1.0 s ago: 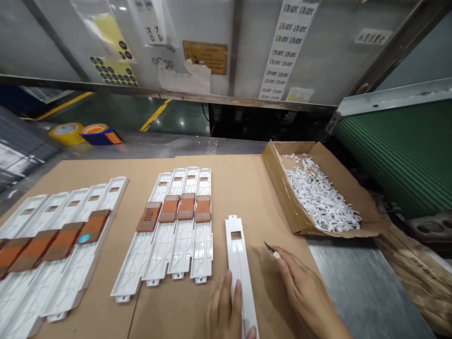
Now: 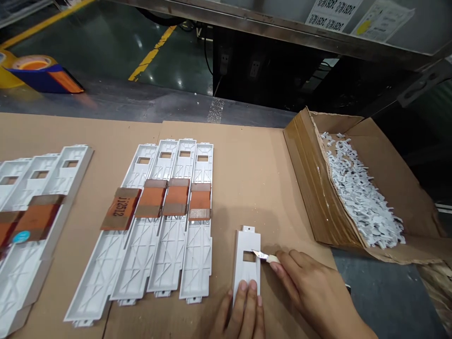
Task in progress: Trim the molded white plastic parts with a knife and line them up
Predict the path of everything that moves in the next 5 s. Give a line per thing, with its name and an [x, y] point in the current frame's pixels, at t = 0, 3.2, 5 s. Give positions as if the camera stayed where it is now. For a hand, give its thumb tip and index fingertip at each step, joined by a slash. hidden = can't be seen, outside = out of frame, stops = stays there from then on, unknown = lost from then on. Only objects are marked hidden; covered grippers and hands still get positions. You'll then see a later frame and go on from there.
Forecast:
long white plastic part with square hole: [247, 279] [247, 278] [256, 325]
trimming knife: [271, 259] [284, 243] hidden
left hand: [256, 316]/[261, 300] [256, 322]/[263, 299] outside/[264, 321]
right hand: [278, 262]/[281, 269] [290, 250]/[285, 248] unknown

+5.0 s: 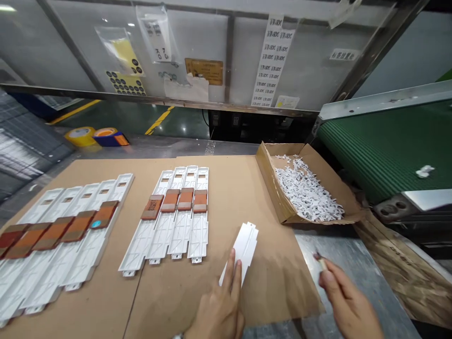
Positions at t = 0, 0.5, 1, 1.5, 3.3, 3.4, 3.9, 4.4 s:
long white plastic part with square hole: [236, 268] [238, 269] [240, 268] [240, 268] [131, 332] [130, 334] outside outside
trimming knife: hidden [252, 259] [248, 259] [246, 257] outside outside outside outside
left hand: [226, 302]/[240, 263] [244, 305]/[239, 268] [246, 307]/[239, 270] [246, 306]/[239, 270] [109, 336]/[164, 296] outside/[161, 297] outside/[147, 307] outside/[137, 306]

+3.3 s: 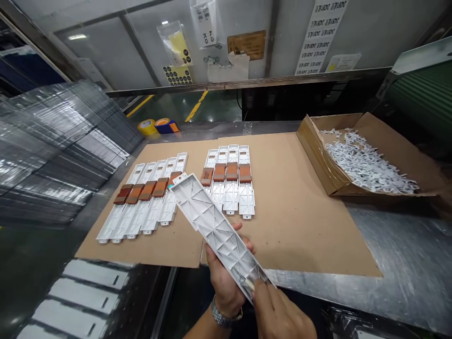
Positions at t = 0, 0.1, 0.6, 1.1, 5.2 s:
long white plastic part with square hole: [222, 240] [221, 242] [210, 250] [205, 246] hidden
trimming knife: [251, 285] [250, 289] [244, 296] [240, 293] hidden
brown block with written numbers: [207, 176] [207, 176] [207, 176] [207, 176] [199, 171]
left hand: [211, 238]/[238, 226] [207, 241]/[236, 226] [199, 245]/[229, 229] [194, 245]/[222, 228] unknown
right hand: [264, 294]/[255, 286] [263, 296]/[255, 285] [260, 300]/[251, 287] [257, 297]/[248, 285] [207, 177]/[205, 172]

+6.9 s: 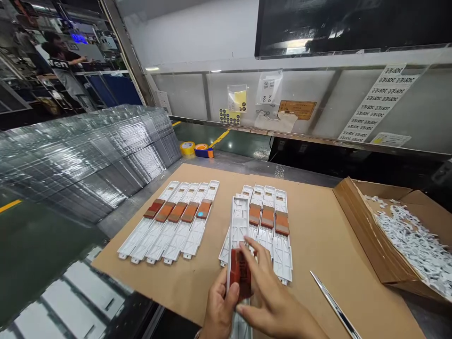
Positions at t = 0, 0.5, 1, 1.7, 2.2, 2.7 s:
long white plastic part with square hole: [239, 264] [240, 261] [216, 226] [216, 220] stops
brown block with written numbers: [240, 273] [236, 275] [215, 217] [216, 212] stops
long white plastic part with square hole: [229, 240] [229, 240] [233, 228] [257, 217] [229, 284] [222, 302]
left hand: [237, 282]/[243, 257] [236, 283]/[242, 266] [217, 239]/[209, 219] [204, 240]/[207, 224] [261, 338]/[272, 297] outside/[111, 304]
right hand: [246, 288]/[245, 241] [240, 244]/[239, 241] [233, 216]/[228, 216] [273, 244]/[269, 234] unknown

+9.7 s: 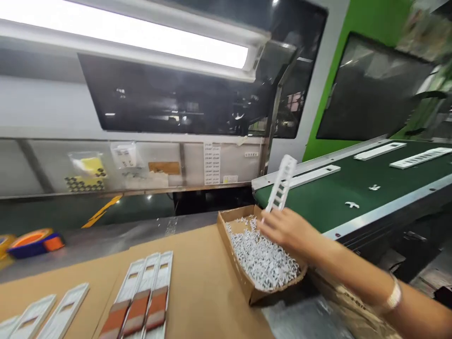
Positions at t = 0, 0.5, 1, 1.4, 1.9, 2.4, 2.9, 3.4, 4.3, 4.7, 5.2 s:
trimming knife: hidden outside outside outside outside outside outside [217, 321] [174, 298] [208, 288] outside
white ladder-like plastic part: [278, 195] outside outside outside outside outside outside outside outside outside outside
right hand: [272, 236]/[260, 232] outside outside outside outside/[207, 338] outside/[206, 338] [206, 336]/outside [213, 332]/[211, 333] outside [201, 309]/[201, 311] outside

